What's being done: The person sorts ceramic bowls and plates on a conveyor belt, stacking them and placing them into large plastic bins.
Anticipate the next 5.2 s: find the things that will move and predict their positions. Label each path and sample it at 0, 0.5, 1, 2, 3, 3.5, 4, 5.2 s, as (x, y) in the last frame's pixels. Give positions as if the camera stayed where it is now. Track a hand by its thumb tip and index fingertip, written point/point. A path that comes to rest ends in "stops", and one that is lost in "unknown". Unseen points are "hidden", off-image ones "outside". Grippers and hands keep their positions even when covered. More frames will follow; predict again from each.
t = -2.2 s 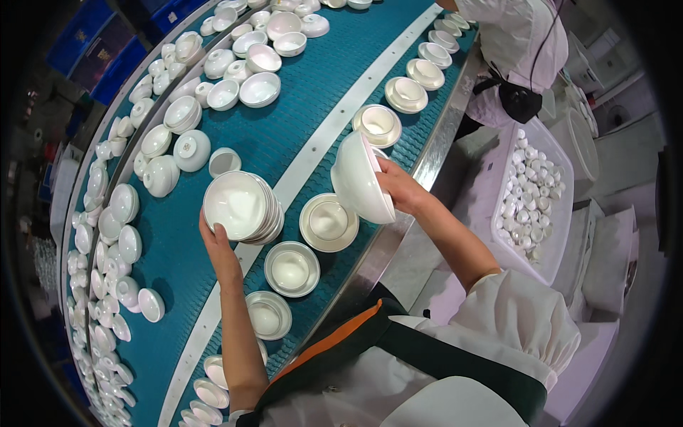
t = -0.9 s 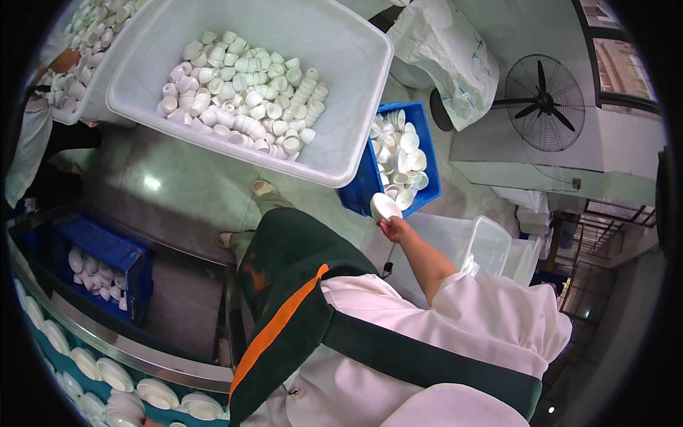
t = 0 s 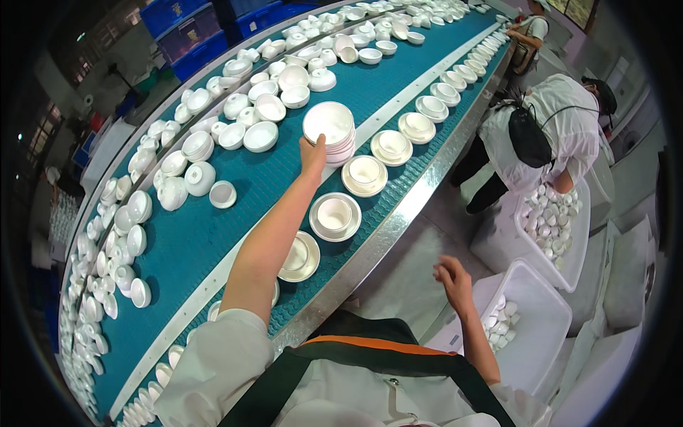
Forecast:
stack of white bowls: (330, 131) (347, 133) (359, 147) (384, 124) (409, 89) (417, 87) (443, 66) (503, 210)
nested white bowls: hidden (308, 52) (308, 52) (325, 42) (401, 45) hidden hidden hidden
left hand: (323, 134)/(311, 136) (342, 126)/(329, 128) (268, 146)/(273, 161) (380, 74)/(375, 75) (392, 56)/(398, 59) (406, 69)/(408, 69) (420, 59)/(418, 73) (526, 252)/(516, 248)
right hand: (441, 268)/(440, 259) (343, 90)/(338, 70) (328, 93)/(319, 78) (337, 47)/(333, 39) (403, 28)/(394, 30) (433, 50)/(416, 50) (450, 50)/(439, 53) (514, 205)/(506, 224)

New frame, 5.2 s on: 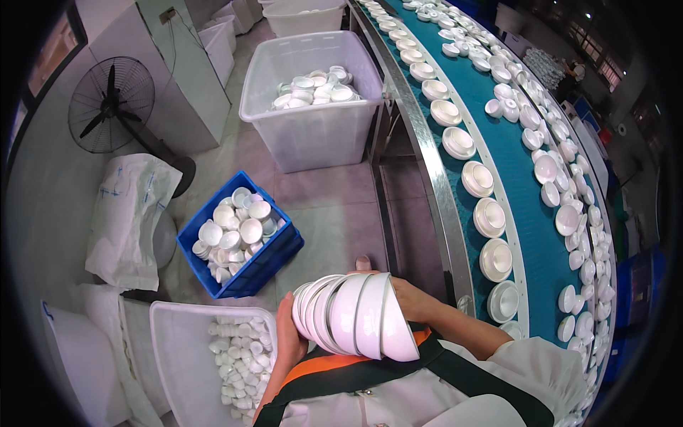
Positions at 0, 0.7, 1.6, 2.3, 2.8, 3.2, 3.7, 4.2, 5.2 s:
stack of white bowls: (355, 316) (342, 133) (307, 88) (306, 100) (304, 87) (304, 87) hidden hidden hidden
left hand: (289, 294)/(304, 292) (300, 140)/(313, 143) (294, 92)/(300, 98) (295, 100)/(294, 106) (300, 103)/(298, 102) (316, 125)/(319, 126) (320, 156)/(328, 153) (410, 217)/(421, 217) (478, 248)/(481, 253)
right hand: (369, 301)/(355, 279) (356, 132)/(350, 129) (319, 88)/(321, 88) (311, 96)/(315, 91) (314, 103)/(318, 96) (319, 134)/(322, 133) (335, 168)/(342, 165) (429, 248)/(436, 243) (463, 292)/(473, 287)

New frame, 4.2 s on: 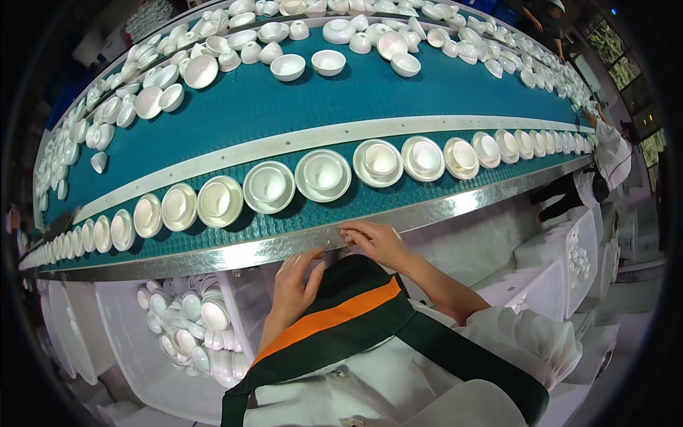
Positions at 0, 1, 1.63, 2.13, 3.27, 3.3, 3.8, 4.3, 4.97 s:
stack of white bowls: hidden hidden (396, 45) (378, 53) (476, 124) (478, 124) (497, 116) (505, 121) (522, 121)
white ceramic bowl: hidden hidden hidden hidden (453, 62) (454, 64) (474, 86) (483, 87) hidden
left hand: (321, 269)/(319, 255) (337, 164)/(341, 160) (404, 160)/(399, 153) (412, 143)/(406, 132) (458, 130)/(452, 126) (459, 129)/(453, 125) (481, 116)/(472, 124) (491, 122)/(483, 125) (507, 123)/(504, 110)
right hand: (350, 236)/(343, 227) (397, 189)/(391, 176) (422, 106)/(422, 83) (379, 43)/(378, 38) (450, 70)/(453, 49) (452, 73)/(454, 52) (489, 102)/(482, 99) (480, 92)/(477, 76) (500, 71)/(503, 61)

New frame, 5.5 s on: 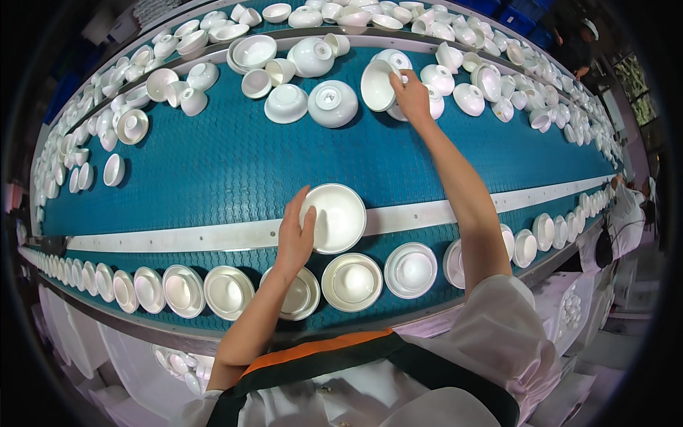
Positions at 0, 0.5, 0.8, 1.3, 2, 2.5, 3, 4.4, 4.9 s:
stack of white bowls: (332, 218) (383, 210) (414, 208) (448, 201) (479, 197) (501, 190) (513, 193) (551, 181) (585, 250)
small white bowl: (378, 85) (405, 100) (405, 100) (405, 100) (405, 100) (405, 100) (405, 100) (405, 100) hidden
white ceramic bowl: (431, 102) (431, 102) (421, 99) (463, 154) hidden hidden hidden hidden hidden
white ceramic bowl: (488, 81) (488, 81) (488, 81) (488, 81) (488, 81) (488, 81) (452, 82) hidden hidden
left hand: (311, 209)/(306, 189) (349, 200)/(347, 182) (402, 220)/(375, 183) (445, 235)/(417, 182) (476, 233)/(450, 189) (496, 224)/(478, 185) (510, 224)/(495, 188) (532, 170)/(527, 174) (566, 261)/(556, 256)
right hand: (388, 77)/(399, 75) (414, 124)/(405, 113) (409, 110)/(418, 80) (484, 141)/(463, 136) (463, 98)/(473, 83) (512, 159)/(503, 142) (471, 85)/(470, 85) (556, 177)/(543, 174) (579, 239)/(567, 233)

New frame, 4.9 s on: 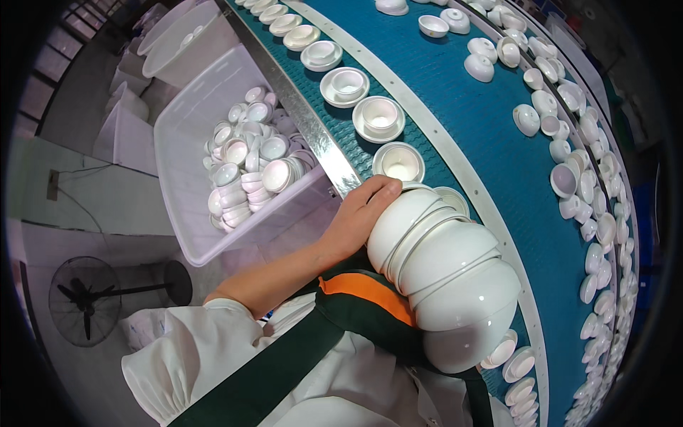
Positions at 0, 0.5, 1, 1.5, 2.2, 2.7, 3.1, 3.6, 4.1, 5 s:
stack of white bowls: (443, 272) (285, 233) (277, 158) (285, 143) hidden hidden hidden hidden hidden hidden
left hand: (394, 186)/(401, 191) (252, 208)/(269, 210) (282, 134)/(283, 146) (276, 137)/(277, 137) (298, 284)/(308, 264) (443, 342)/(459, 317) (454, 280)/(459, 271) (457, 288)/(455, 275) (503, 374)/(502, 360) (505, 419)/(508, 410)
right hand: (458, 256)/(454, 237) (289, 218)/(295, 214) (280, 159)/(294, 151) (288, 181)/(293, 176) (326, 332)/(333, 324) (391, 420)/(399, 413) (472, 376)/(481, 370) (479, 405)/(489, 400) (487, 426)/(499, 423) outside

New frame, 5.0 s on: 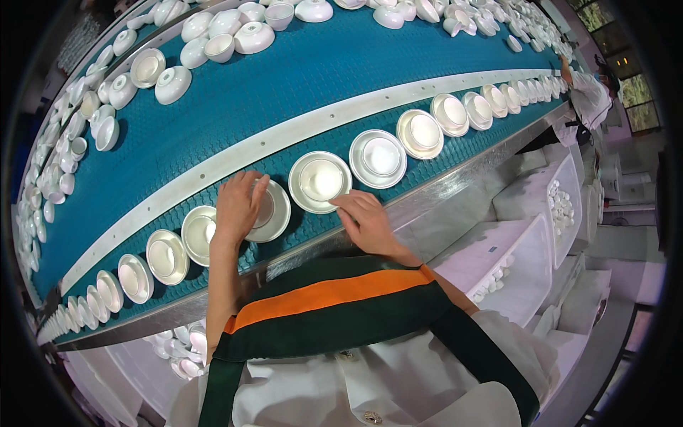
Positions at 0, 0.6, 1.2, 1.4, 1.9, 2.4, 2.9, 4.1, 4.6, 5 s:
left hand: (266, 183)/(259, 177) (307, 166)/(295, 162) (381, 129)/(364, 125) (418, 123)/(403, 110) (439, 118)/(423, 106) (453, 109)/(438, 100) (465, 112)/(452, 105) (487, 100)/(484, 97) (493, 90)/(488, 88) (495, 100)/(493, 93)
right hand: (342, 213)/(336, 200) (406, 175)/(407, 161) (443, 145)/(445, 135) (440, 152)/(440, 143) (466, 141)/(466, 133) (488, 126)/(489, 120) (510, 119)/(513, 112) (495, 106)/(495, 102) (517, 110)/(517, 109) (526, 109)/(526, 104)

